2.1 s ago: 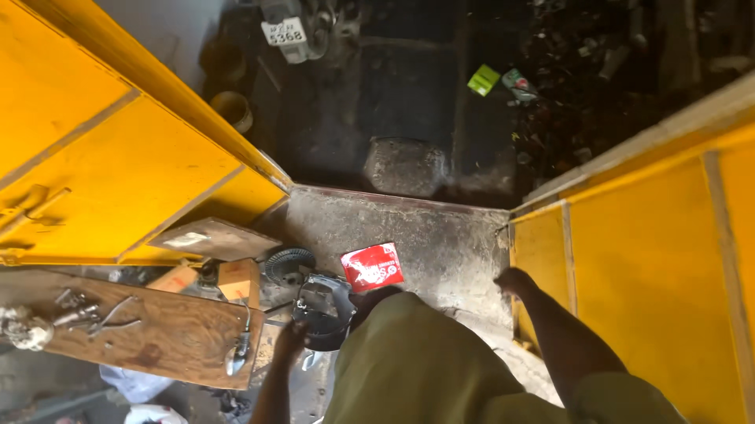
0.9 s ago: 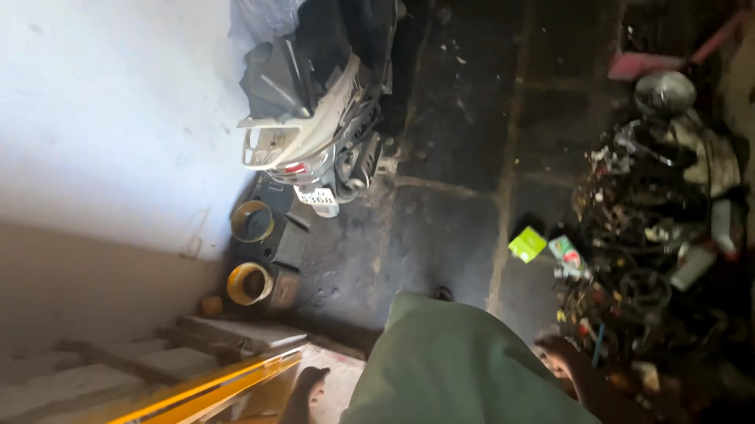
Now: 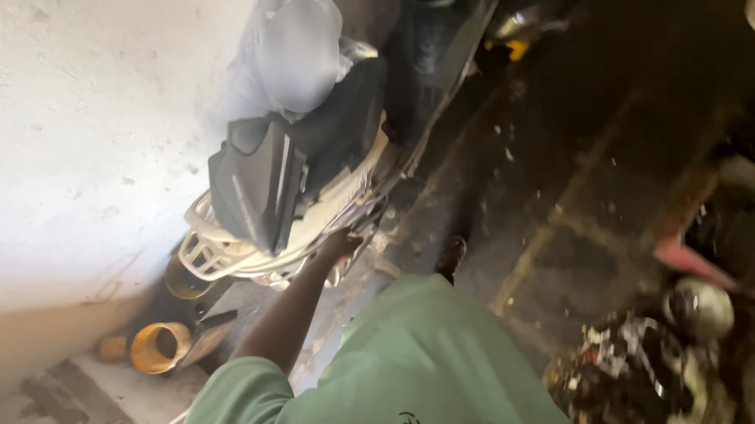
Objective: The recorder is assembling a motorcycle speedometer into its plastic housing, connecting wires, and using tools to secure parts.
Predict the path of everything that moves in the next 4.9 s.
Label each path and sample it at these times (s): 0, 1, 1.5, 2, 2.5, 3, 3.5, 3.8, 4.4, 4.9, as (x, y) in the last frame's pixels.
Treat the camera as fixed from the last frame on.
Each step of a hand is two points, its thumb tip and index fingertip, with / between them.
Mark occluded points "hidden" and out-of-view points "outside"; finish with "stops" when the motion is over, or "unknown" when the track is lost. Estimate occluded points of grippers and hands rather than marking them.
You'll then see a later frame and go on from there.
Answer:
black plastic speedometer housing: hidden (363, 40) (363, 40) (368, 51) (469, 14) (478, 26) (463, 152) (456, 305) outside outside
clear plastic bag: hidden (363, 41) (363, 41) (371, 53) (452, 15) (467, 31) (462, 168) (459, 314) outside outside
bubble-wrapped part: (289, 57) (296, 33) (302, 38) (302, 37) (319, 62) (328, 63) (328, 63) (328, 63) hidden hidden
left hand: (361, 237)/(353, 227) (326, 26)/outside (329, 32)/(289, 20) (337, 29)/(299, 27) (360, 62)/(337, 50) (395, 88)/(366, 93) (456, 226)/(449, 243) (477, 370)/(454, 376) outside outside
right hand: (527, 356)/(523, 353) (549, 121)/(544, 119) (451, 74)/(451, 84) (379, 53)/(373, 67) (504, 4)/(497, 8) (498, 14)/(484, 4) (464, 100)/(442, 101) (469, 209)/(469, 213) (362, 412)/outside outside

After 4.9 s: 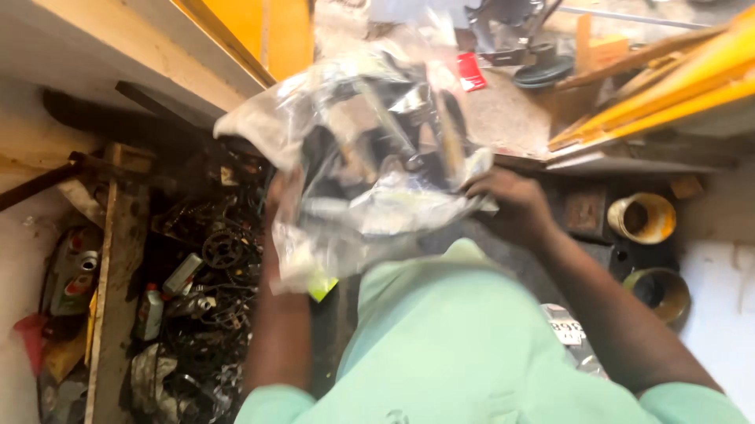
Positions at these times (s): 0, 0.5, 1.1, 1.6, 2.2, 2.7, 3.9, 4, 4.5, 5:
black plastic speedometer housing: (377, 159) outside outside outside outside outside outside outside outside outside
clear plastic bag: (360, 153) outside outside outside outside outside outside outside outside outside
left hand: (302, 177)/(298, 161) outside outside outside outside outside outside outside outside outside
right hand: (467, 209)/(472, 191) outside outside outside outside outside outside outside outside outside

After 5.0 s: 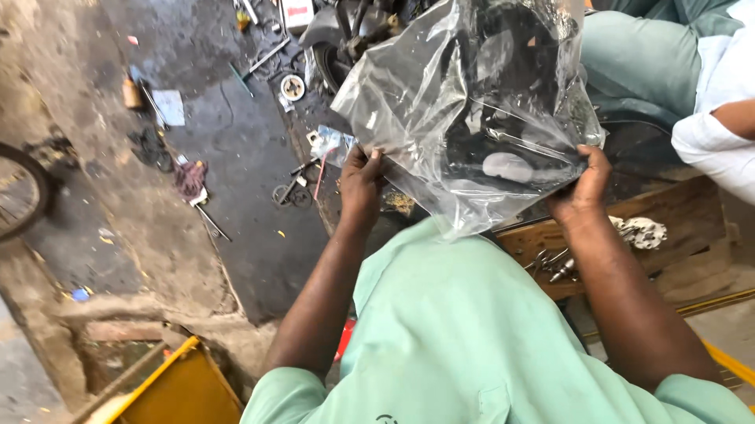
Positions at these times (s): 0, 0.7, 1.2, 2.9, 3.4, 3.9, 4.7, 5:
black plastic speedometer housing: (501, 106) (439, 147) (453, 193) hidden hidden (389, 217) (451, 225) (450, 224)
clear plastic bag: (472, 112) (431, 151) (447, 199) hidden hidden (391, 210) (447, 219) (447, 217)
left hand: (378, 152)/(378, 156) (386, 182)/(384, 170) (412, 232)/(397, 212) unknown
right hand: (583, 146)/(559, 130) (504, 179)/(502, 180) (498, 243)/(497, 220) (545, 236)/(552, 233) (544, 232)/(549, 229) (483, 226)/(492, 215) (440, 249)/(446, 228) (444, 239)/(443, 230)

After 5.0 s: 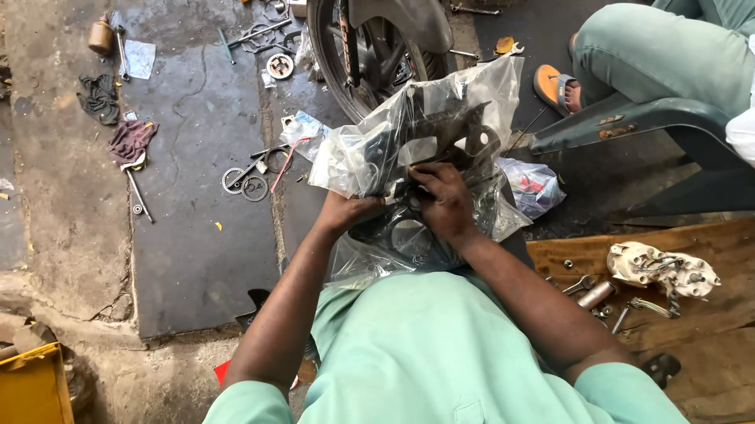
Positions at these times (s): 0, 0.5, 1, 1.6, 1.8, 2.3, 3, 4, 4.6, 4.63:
black plastic speedometer housing: (422, 177) (420, 182) (416, 178) (408, 179) (415, 179) (420, 188) (416, 202) (441, 215) (457, 221) (456, 222)
clear plastic bag: (419, 165) (417, 171) (413, 167) (408, 168) (413, 168) (424, 171) (426, 170) (420, 175) (451, 202) (456, 202)
left hand: (379, 202)/(375, 174) (380, 201)/(374, 169) (377, 194)/(363, 165) (363, 139)/(355, 120) (373, 138)/(366, 126) (391, 128)/(373, 127) (394, 112)/(372, 96) (415, 217)/(406, 201) (324, 242)/(292, 224) (326, 240)/(294, 224)
right hand: (409, 193)/(410, 170) (413, 197)/(419, 169) (418, 186)/(420, 182) (399, 191)/(401, 183) (391, 185)/(403, 161) (406, 167)/(406, 165) (407, 173)/(416, 169) (432, 199)/(435, 188) (531, 238)/(561, 232) (530, 233)/(560, 228)

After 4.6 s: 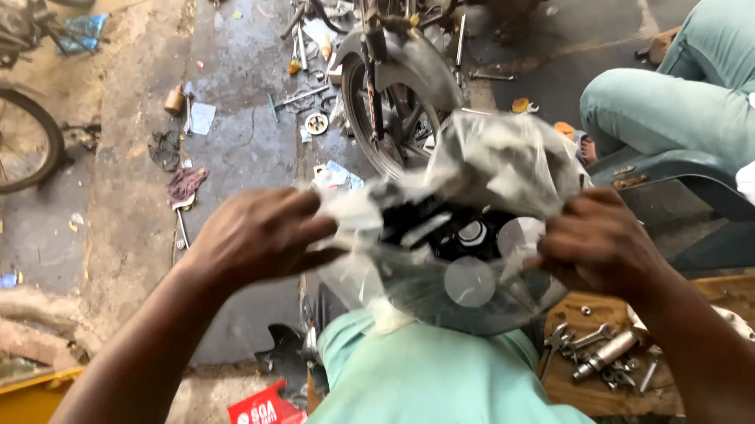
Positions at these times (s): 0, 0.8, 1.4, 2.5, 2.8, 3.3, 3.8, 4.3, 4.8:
black plastic speedometer housing: (454, 241) (440, 237) (408, 245) (401, 225) (400, 227) (403, 237) (407, 222) (406, 227) (407, 216)
clear plastic bag: (454, 224) (416, 239) (397, 250) (365, 229) (373, 237) (389, 229) (386, 236) (388, 251) (383, 247)
left hand: (338, 251)/(311, 236) (394, 262)/(397, 240) (386, 231)/(381, 201) (395, 213)/(381, 198) (393, 228)/(378, 223) (378, 249)/(367, 237) (387, 221)/(381, 187) (384, 236)/(375, 214) (367, 232)/(360, 199)
right hand: (526, 256)/(555, 253) (483, 187)/(480, 169) (452, 193)/(451, 184) (430, 198)/(442, 190) (469, 194)/(477, 196) (480, 200)/(491, 192) (397, 232)/(402, 197) (414, 215)/(418, 180) (414, 211)/(425, 184)

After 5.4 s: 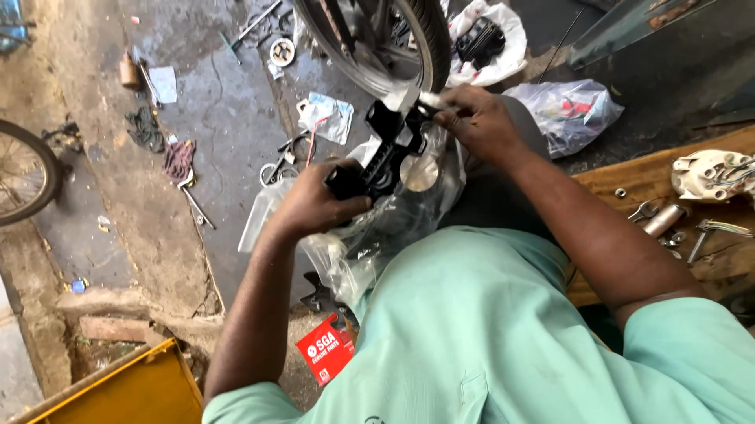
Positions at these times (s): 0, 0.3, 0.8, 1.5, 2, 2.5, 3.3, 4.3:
black plastic speedometer housing: (383, 171) (388, 182) (327, 134) (349, 166) (354, 144) (358, 136) (339, 158) (255, 201)
clear plastic bag: (366, 212) (373, 212) (376, 174) (393, 195) (401, 193) (410, 214) (391, 242) (373, 197)
left hand: (363, 205)/(361, 183) (361, 228)/(361, 206) (320, 167)/(317, 161) (323, 132)/(327, 137) (311, 112)/(341, 118) (360, 123)/(353, 110) (324, 119)/(328, 117) (176, 160)/(234, 147)
right hand: (435, 117)/(442, 103) (444, 95)/(445, 101) (354, 230)/(339, 189) (391, 245)/(405, 232) (420, 229)/(417, 209) (392, 233)/(384, 227) (406, 236)/(403, 219) (399, 204)/(402, 207)

